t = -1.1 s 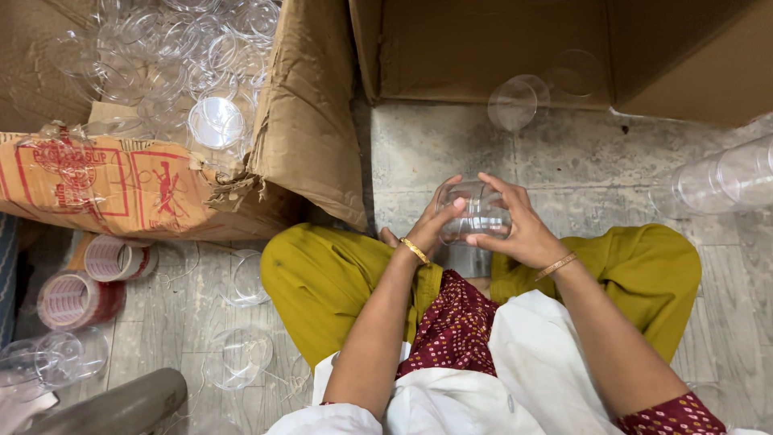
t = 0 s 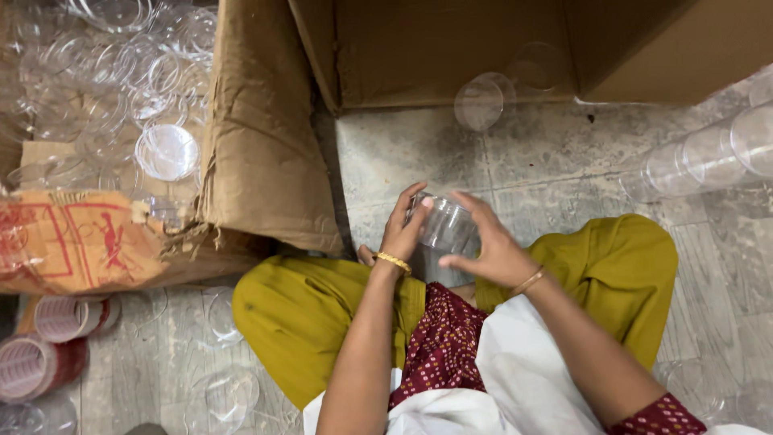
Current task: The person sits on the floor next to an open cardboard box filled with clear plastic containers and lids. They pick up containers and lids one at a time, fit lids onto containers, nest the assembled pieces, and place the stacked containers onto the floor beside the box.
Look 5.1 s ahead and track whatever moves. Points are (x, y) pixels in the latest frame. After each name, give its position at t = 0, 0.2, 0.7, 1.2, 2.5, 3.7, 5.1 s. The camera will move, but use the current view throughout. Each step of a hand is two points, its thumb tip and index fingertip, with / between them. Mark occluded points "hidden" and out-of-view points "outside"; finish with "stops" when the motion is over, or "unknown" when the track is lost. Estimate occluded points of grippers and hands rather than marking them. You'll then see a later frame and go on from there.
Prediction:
clear round plastic container: (483, 101) (483, 101) (483, 101) (483, 101) (483, 101) (431, 194) (450, 206)
left hand: (427, 205)/(423, 186) (428, 205)/(427, 194) (433, 206)/(424, 202) (428, 221)/(417, 182) (356, 177)/(357, 158) (432, 195)/(415, 156) (262, 156)/(237, 148)
right hand: (443, 265)/(456, 194) (439, 261)/(449, 198) (441, 258)/(448, 205) (467, 248)/(466, 208) unknown

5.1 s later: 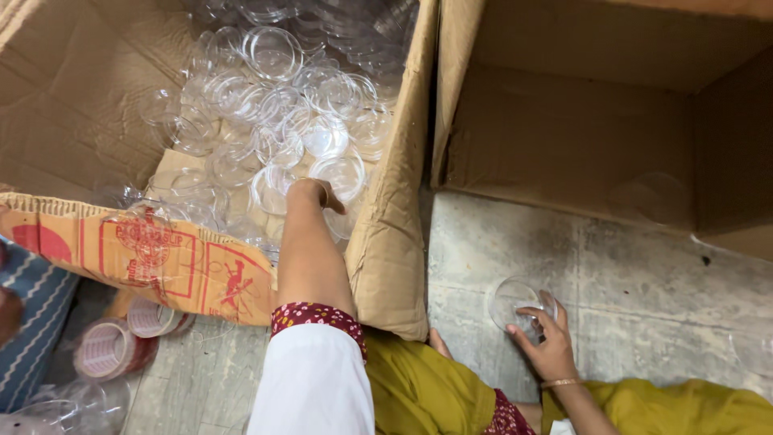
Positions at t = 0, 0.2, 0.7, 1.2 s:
clear round plastic container: (519, 307) (519, 307) (521, 307) (563, 308)
clear round plastic lids: hidden hidden (309, 178) (501, 297)
left hand: (350, 212)/(328, 196) (346, 214)/(321, 198) (337, 185)/(313, 175) (507, 297)/(486, 283)
right hand: (509, 329)/(520, 311) (509, 328)/(521, 311) (508, 327)/(518, 310) (557, 319)/(564, 311)

